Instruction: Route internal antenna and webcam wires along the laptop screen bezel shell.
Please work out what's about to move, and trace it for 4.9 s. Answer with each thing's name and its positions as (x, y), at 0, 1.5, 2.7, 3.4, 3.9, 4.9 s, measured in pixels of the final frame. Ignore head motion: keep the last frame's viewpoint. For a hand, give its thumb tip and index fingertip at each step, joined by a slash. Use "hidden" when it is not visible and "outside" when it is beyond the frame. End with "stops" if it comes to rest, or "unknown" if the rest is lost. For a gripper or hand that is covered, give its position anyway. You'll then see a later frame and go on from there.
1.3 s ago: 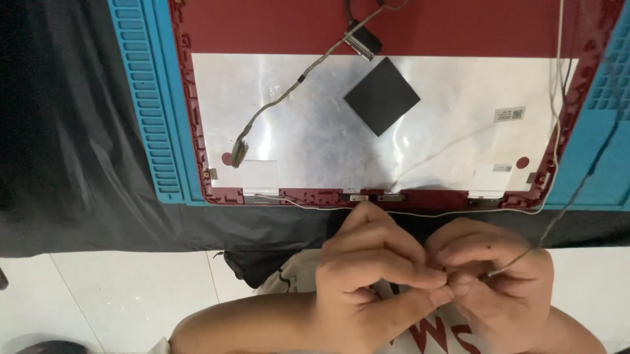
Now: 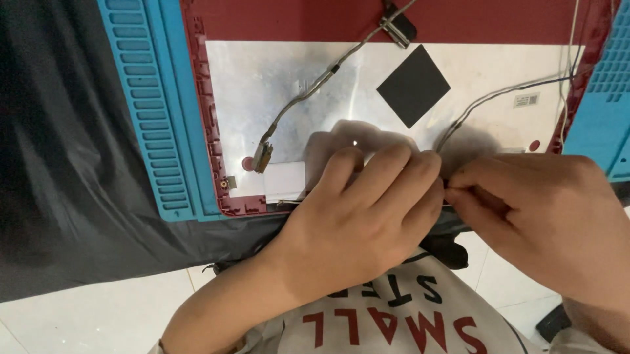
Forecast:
thin black and grey webcam cable: (497, 93) (499, 95) (514, 95) (526, 78) (578, 93) hidden
left hand: (421, 203)/(422, 174) (429, 222)/(449, 181) (431, 202)/(428, 184) (435, 186)/(433, 165) (455, 194)/(455, 185) (508, 215)/(512, 197)
right hand: (452, 196)/(465, 188) (461, 198)/(468, 177) (460, 184)/(471, 169) (486, 185)/(495, 164) (483, 193)/(480, 173) (483, 214)/(475, 200)

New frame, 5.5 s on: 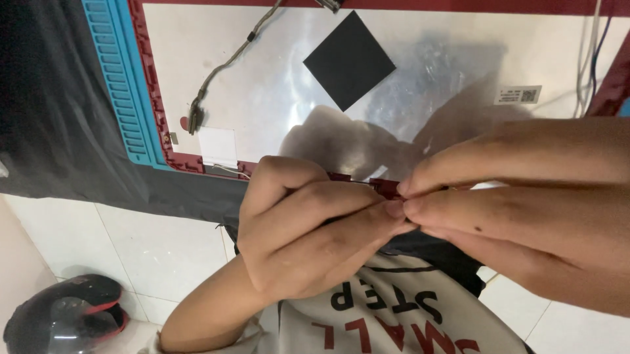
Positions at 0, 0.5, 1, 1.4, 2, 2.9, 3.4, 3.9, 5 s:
thin black and grey webcam cable: hidden hidden (467, 115) (486, 130) (423, 91) (439, 76) (426, 82) (441, 92) (421, 106)
left hand: (418, 216)/(397, 203) (394, 221)/(384, 204) (359, 212)/(376, 225) (337, 225)/(344, 189) (333, 212)/(345, 182) (347, 206)/(349, 184) (342, 214)/(346, 196) (323, 216)/(344, 200) (333, 215)/(340, 191)
right hand: (430, 226)/(406, 185) (444, 259)/(397, 228) (440, 253)/(424, 236) (438, 252)/(413, 214) (417, 223)/(401, 202) (424, 222)/(412, 195) (395, 230)/(384, 204) (426, 235)/(413, 220) (398, 241)/(381, 200)

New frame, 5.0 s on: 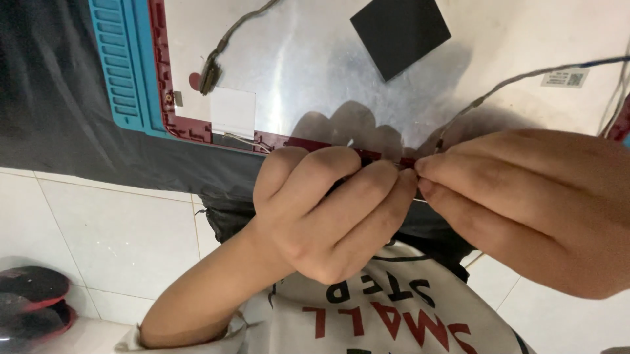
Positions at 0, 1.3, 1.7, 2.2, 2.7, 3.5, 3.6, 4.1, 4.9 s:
thin black and grey webcam cable: (507, 83) (520, 82) (519, 81) (507, 79) (520, 64) (526, 48) (517, 51) (520, 38) (540, 31)
left hand: (392, 197)/(409, 170) (379, 178)/(383, 158) (380, 179)/(382, 156) (373, 180)/(373, 160) (384, 187)/(382, 161) (389, 180)/(378, 170) (385, 181)/(382, 165) (391, 184)/(394, 166) (418, 201)/(432, 179)
right hand: (448, 225)/(435, 183) (445, 212)/(431, 184) (439, 212)/(424, 178) (442, 206)/(434, 189) (436, 185)/(446, 161) (437, 180)/(449, 171) (443, 181)/(449, 173) (452, 181)/(447, 170) (452, 175)/(455, 185)

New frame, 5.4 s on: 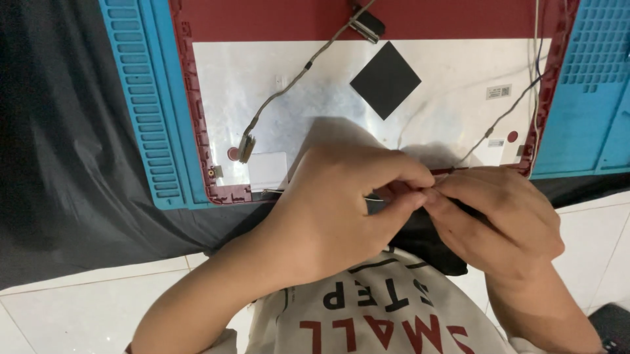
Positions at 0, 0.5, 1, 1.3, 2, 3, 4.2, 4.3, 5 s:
thin black and grey webcam cable: (507, 111) (493, 90) (505, 100) (484, 84) (460, 94) (459, 89) (455, 86) stops
left hand: (418, 197)/(420, 187) (435, 191)/(414, 192) (439, 196)/(433, 204) (400, 191)/(408, 167) (394, 195)/(395, 173) (399, 194)/(388, 186) (398, 194)/(392, 182) (398, 195)/(397, 179) (402, 189)/(397, 176)
right hand: (418, 187)/(430, 188) (454, 198)/(450, 183) (449, 191)/(442, 186) (457, 185)/(451, 189) (437, 189)/(438, 182) (435, 187)/(438, 181) (443, 177)/(441, 168) (447, 180)/(438, 168) (444, 185)/(440, 169)

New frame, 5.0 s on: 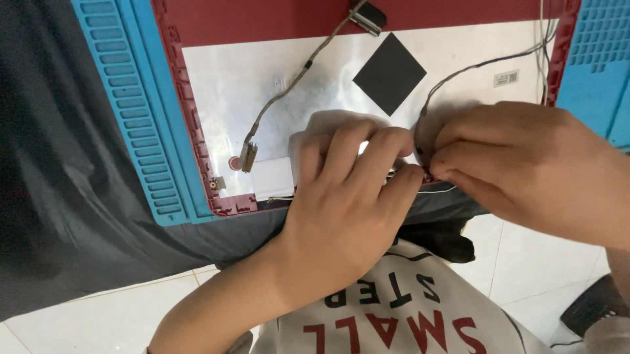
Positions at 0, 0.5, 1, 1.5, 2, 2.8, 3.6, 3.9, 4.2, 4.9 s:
left hand: (405, 193)/(400, 179) (411, 187)/(409, 174) (413, 186)/(404, 180) (409, 185)/(409, 174) (409, 186)/(407, 176) (408, 188)/(411, 174) (417, 189)/(418, 172) (419, 197)/(423, 170) (426, 203)/(440, 172) (430, 200)/(442, 171)
right hand: (449, 182)/(445, 166) (446, 182)/(449, 169) (446, 180)/(452, 170) (445, 182)/(450, 170) (446, 180)/(446, 168) (437, 183)/(443, 170) (445, 186)/(445, 170) (437, 184)/(437, 170) (463, 181)/(462, 169) (451, 191)/(442, 180)

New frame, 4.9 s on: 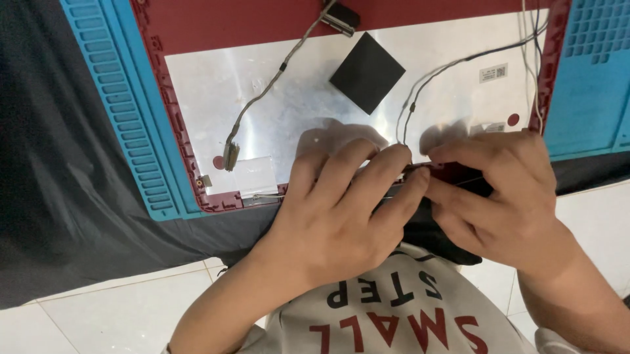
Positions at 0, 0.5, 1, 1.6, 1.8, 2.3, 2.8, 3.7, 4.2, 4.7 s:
thin black and grey webcam cable: (443, 69) (437, 115) (437, 115) (437, 115) (437, 115) (437, 115) (437, 115) (437, 115) (437, 115) (407, 57)
grey display cable with flat connectors: (283, 66) (283, 66) (283, 66) (283, 66) (283, 66) (283, 66) (278, 99) (227, 62) (161, 66) (161, 66)
left hand: (404, 200)/(412, 172) (387, 202)/(390, 183) (381, 204)/(387, 179) (387, 216)/(395, 171) (390, 214)/(397, 173) (391, 218)/(400, 187) (256, 138)/(250, 130) (206, 151)/(193, 148) (395, 129)/(377, 104) (390, 121)/(383, 122)
right hand: (431, 192)/(420, 181) (448, 187)/(446, 160) (447, 183)/(443, 171) (432, 161)/(430, 154) (440, 156)/(408, 137) (456, 150)/(448, 121) (476, 30)/outside outside unknown

